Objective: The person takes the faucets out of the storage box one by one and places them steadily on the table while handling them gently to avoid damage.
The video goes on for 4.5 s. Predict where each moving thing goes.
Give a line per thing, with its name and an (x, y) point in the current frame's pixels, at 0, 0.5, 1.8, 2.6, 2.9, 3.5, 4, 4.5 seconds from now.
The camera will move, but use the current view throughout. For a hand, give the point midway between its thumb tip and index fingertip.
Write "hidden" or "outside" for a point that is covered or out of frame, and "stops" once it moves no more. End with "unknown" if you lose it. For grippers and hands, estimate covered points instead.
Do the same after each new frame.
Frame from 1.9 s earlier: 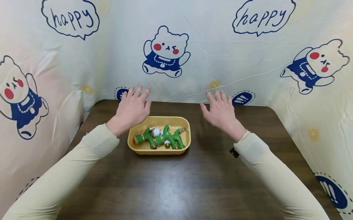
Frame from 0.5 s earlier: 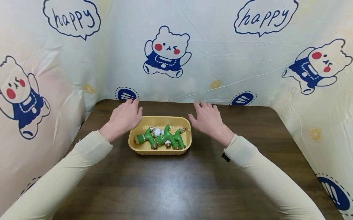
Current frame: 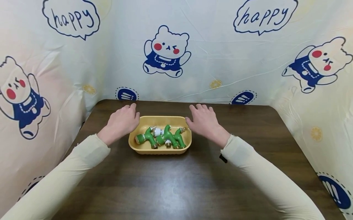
left hand: (131, 110) (129, 116) (127, 132) (129, 131) stops
right hand: (183, 113) (183, 115) (181, 122) (182, 127) (182, 130) (178, 134) stops

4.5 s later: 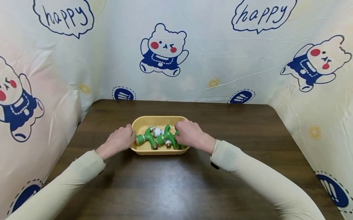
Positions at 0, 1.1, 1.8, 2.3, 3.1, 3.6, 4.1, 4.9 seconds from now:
right hand: (174, 135) (168, 139) stops

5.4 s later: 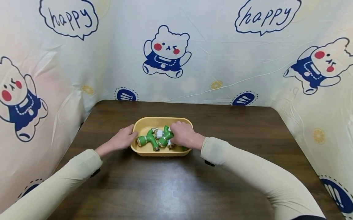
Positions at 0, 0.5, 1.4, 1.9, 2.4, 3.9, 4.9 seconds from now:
green faucet with metal fittings: (168, 134) (169, 133) (170, 133) (170, 132) (170, 132) (175, 132) (178, 129)
right hand: (168, 139) (170, 137) (170, 137) (170, 137) (171, 136) (176, 137) (179, 133)

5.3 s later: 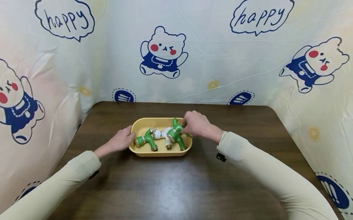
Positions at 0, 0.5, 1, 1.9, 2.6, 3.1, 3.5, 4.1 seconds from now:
green faucet with metal fittings: (178, 128) (180, 127) (183, 126) (187, 124) (190, 122) (193, 122) (196, 122) (198, 121)
right hand: (178, 133) (181, 132) (183, 131) (187, 129) (189, 128) (193, 128) (195, 127) (198, 126)

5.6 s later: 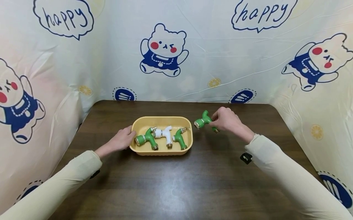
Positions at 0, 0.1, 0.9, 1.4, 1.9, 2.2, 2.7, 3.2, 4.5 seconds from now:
green faucet with metal fittings: (206, 119) (207, 120) (210, 122) (211, 123) (212, 124) (212, 124) (212, 124) (213, 124) (216, 125)
right hand: (206, 125) (206, 125) (209, 127) (210, 128) (210, 129) (211, 129) (210, 129) (211, 129) (214, 130)

